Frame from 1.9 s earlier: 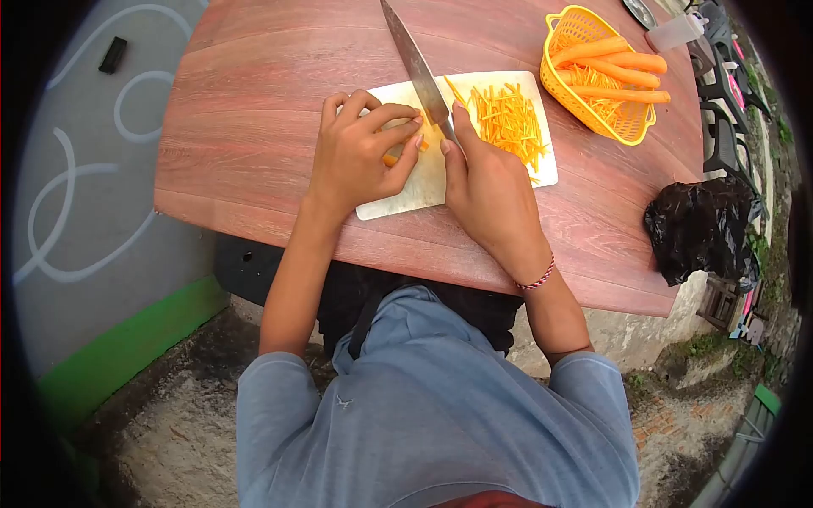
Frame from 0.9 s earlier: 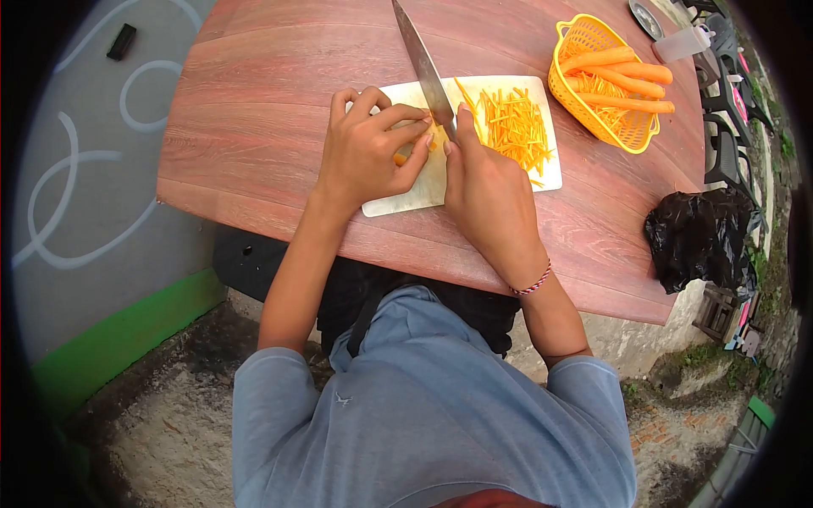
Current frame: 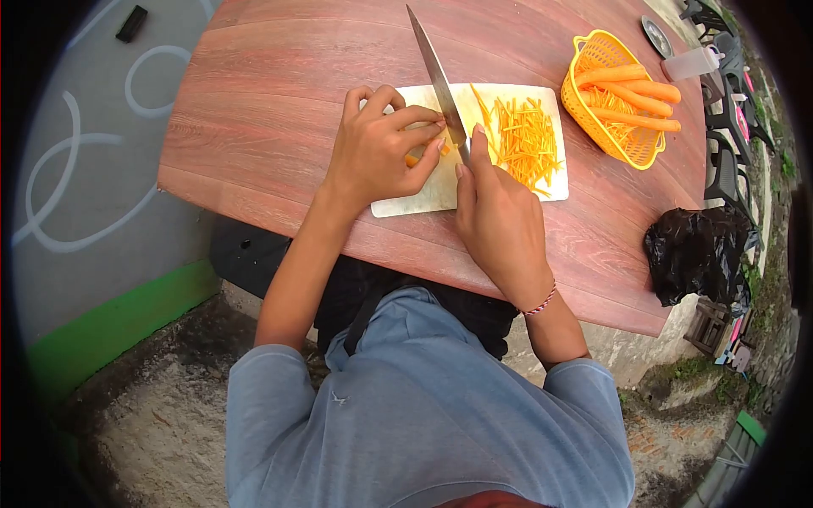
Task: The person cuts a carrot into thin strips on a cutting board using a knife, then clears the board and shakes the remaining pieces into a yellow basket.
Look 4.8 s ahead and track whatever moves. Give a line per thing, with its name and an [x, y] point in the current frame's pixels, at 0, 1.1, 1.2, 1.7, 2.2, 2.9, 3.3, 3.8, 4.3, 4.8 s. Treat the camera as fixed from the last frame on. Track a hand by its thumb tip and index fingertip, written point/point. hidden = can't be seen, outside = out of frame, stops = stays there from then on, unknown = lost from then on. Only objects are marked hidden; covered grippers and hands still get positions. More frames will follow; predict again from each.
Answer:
kitchen knife: [445, 97] [447, 90] [447, 90] [446, 89] [450, 85] [433, 93] [451, 94] [456, 93] [487, 89] [461, 95]
left hand: [430, 142]/[439, 129] [429, 144]/[439, 129] [429, 144]/[439, 129] [432, 145]/[439, 131] [432, 145]/[438, 132] [428, 144]/[416, 134] [432, 150]/[427, 137] [439, 150]/[436, 142] [442, 145]/[437, 135] [442, 140]/[425, 126]
right hand: [457, 175]/[473, 132] [462, 159]/[476, 122] [461, 161]/[477, 123] [453, 164]/[478, 122] [469, 157]/[486, 118] [452, 164]/[464, 123] [469, 161]/[481, 127] [472, 159]/[484, 127] [500, 150]/[508, 119] [481, 160]/[491, 129]

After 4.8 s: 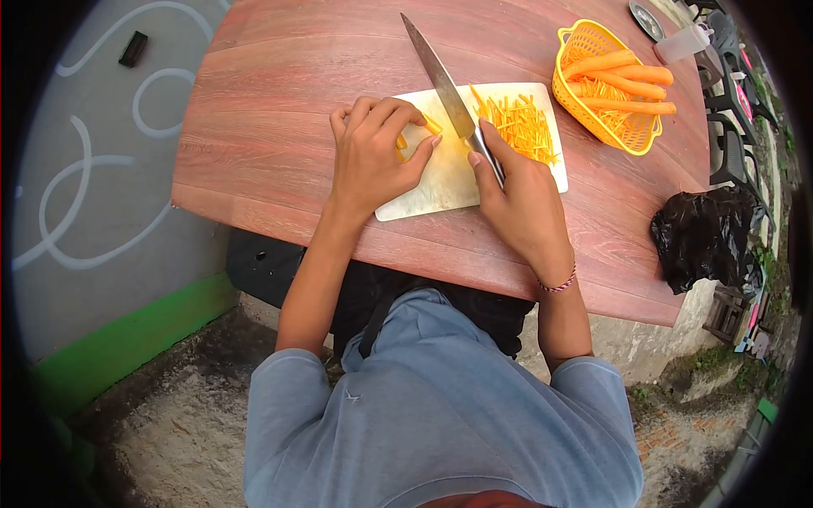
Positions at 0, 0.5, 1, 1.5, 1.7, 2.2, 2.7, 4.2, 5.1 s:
kitchen knife: [451, 98] [439, 103] [432, 110] [431, 112] [427, 113] [431, 99] [440, 108] [438, 108] [430, 112]
right hand: [474, 159]/[483, 127] [465, 164]/[470, 133] [461, 170]/[462, 135] [461, 170]/[462, 135] [461, 173]/[460, 138] [458, 150]/[461, 123] [470, 167]/[474, 137] [463, 163]/[468, 133] [456, 176]/[461, 136]

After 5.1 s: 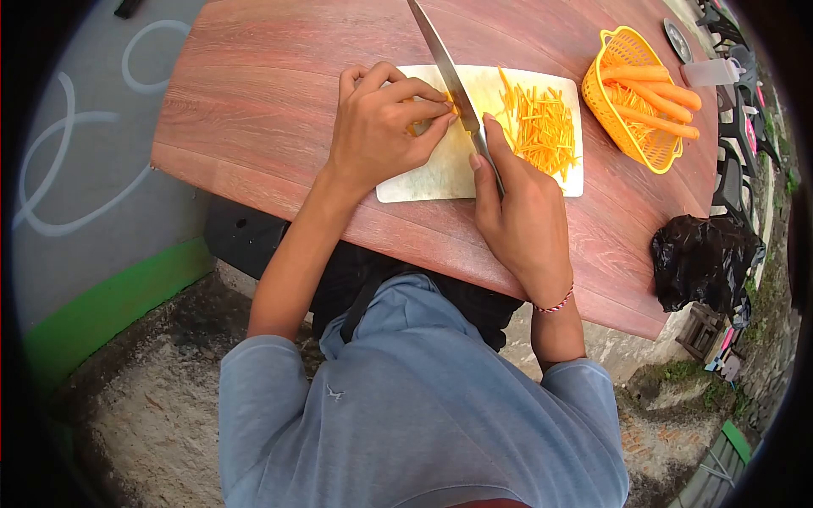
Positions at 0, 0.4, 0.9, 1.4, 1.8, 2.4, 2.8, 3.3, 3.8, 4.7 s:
kitchen knife: [456, 89] [452, 80] [463, 74] [454, 80] [468, 71] [457, 75] [452, 78] [470, 69] [455, 75] [471, 67]
right hand: [476, 164]/[486, 121] [464, 149]/[479, 111] [486, 153]/[495, 117] [465, 168]/[481, 122] [479, 135]/[493, 103] [470, 158]/[486, 117] [462, 164]/[477, 122] [483, 142]/[493, 108] [472, 157]/[488, 118] [487, 144]/[501, 108]

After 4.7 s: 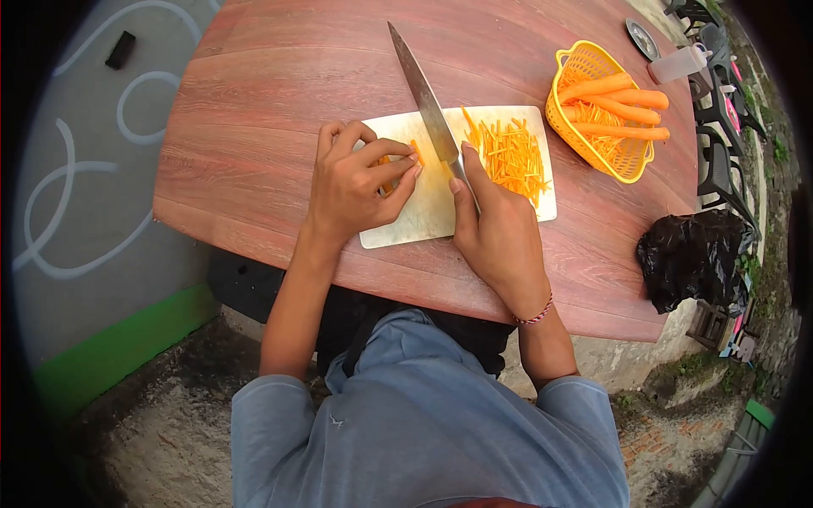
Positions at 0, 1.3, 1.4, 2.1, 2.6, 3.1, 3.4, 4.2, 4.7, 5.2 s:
kitchen knife: [432, 114] [434, 120] [423, 126] [418, 129] [436, 118] [435, 116] [475, 122] [470, 135] [480, 147] [495, 149]
small carrot piece: [415, 152] [415, 152] [416, 152] [415, 155] [416, 155] [419, 147] [385, 173] hidden hidden hidden
left hand: [411, 169]/[412, 162] [410, 172]/[416, 161] [410, 173]/[416, 162] [410, 174]/[415, 162] [415, 175]/[410, 164] [407, 167]/[419, 151] [401, 158]/[407, 150] [495, 210]/[484, 159] [511, 218]/[500, 166] [512, 195]/[506, 136]
right hand: [454, 186]/[464, 150] [450, 188]/[466, 155] [443, 196]/[458, 161] [435, 210]/[449, 166] [447, 185]/[462, 150] [456, 187]/[468, 152] [487, 180]/[499, 155] [503, 230]/[509, 192] [511, 230]/[516, 186] [513, 228]/[521, 188]

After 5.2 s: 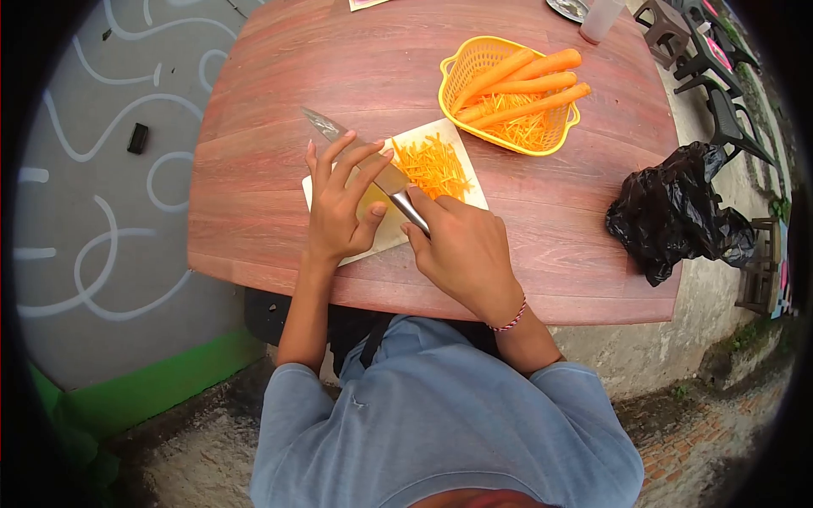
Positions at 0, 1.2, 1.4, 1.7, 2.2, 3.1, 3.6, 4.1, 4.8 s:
kitchen knife: [379, 170] [361, 152] [360, 155] [378, 142] [388, 165] [373, 186] [371, 177] [362, 177] [351, 159]
small carrot piece: hidden [347, 205] [350, 197] [361, 195] [362, 194] [362, 194] stops
left hand: [391, 202]/[391, 157] [335, 208]/[336, 201] [341, 196]/[342, 191] [351, 188]/[352, 184] [407, 225]/[408, 170] [369, 210]/[356, 196] [367, 204]/[363, 189] [364, 204]/[361, 197] [365, 206]/[365, 196]
right hand: [413, 229]/[415, 194] [386, 210]/[397, 182] [387, 210]/[398, 184] [402, 201]/[411, 165] [426, 242]/[421, 203] [405, 240]/[411, 211] [399, 237]/[407, 211] [391, 236]/[396, 208] [367, 208]/[378, 179]

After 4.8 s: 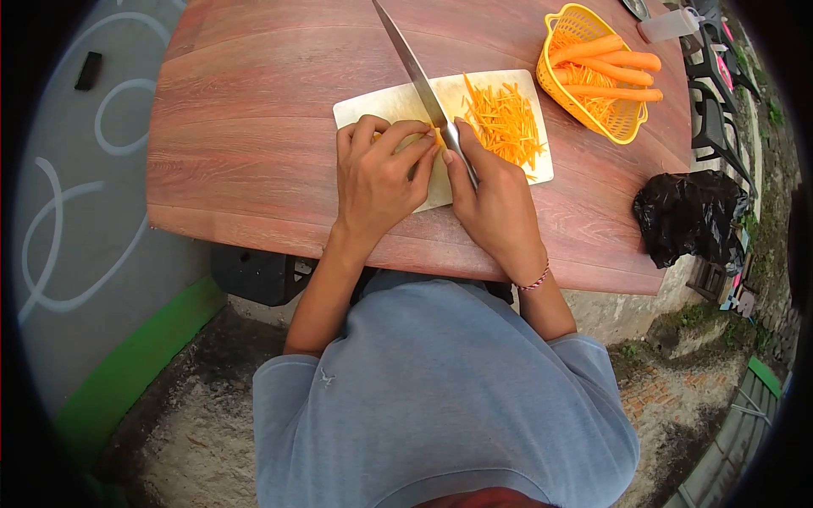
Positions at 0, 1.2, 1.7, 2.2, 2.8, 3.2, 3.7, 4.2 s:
kitchen knife: [427, 91] [436, 130] [434, 126] [429, 93] [429, 120] [418, 89] [429, 112] [424, 109]
right hand: [446, 157]/[456, 123] [459, 213]/[469, 170] [453, 214]/[465, 171] [456, 159]/[461, 135] [453, 207]/[464, 165] [434, 146]/[445, 114] [458, 189]/[464, 156] [441, 187]/[454, 150]

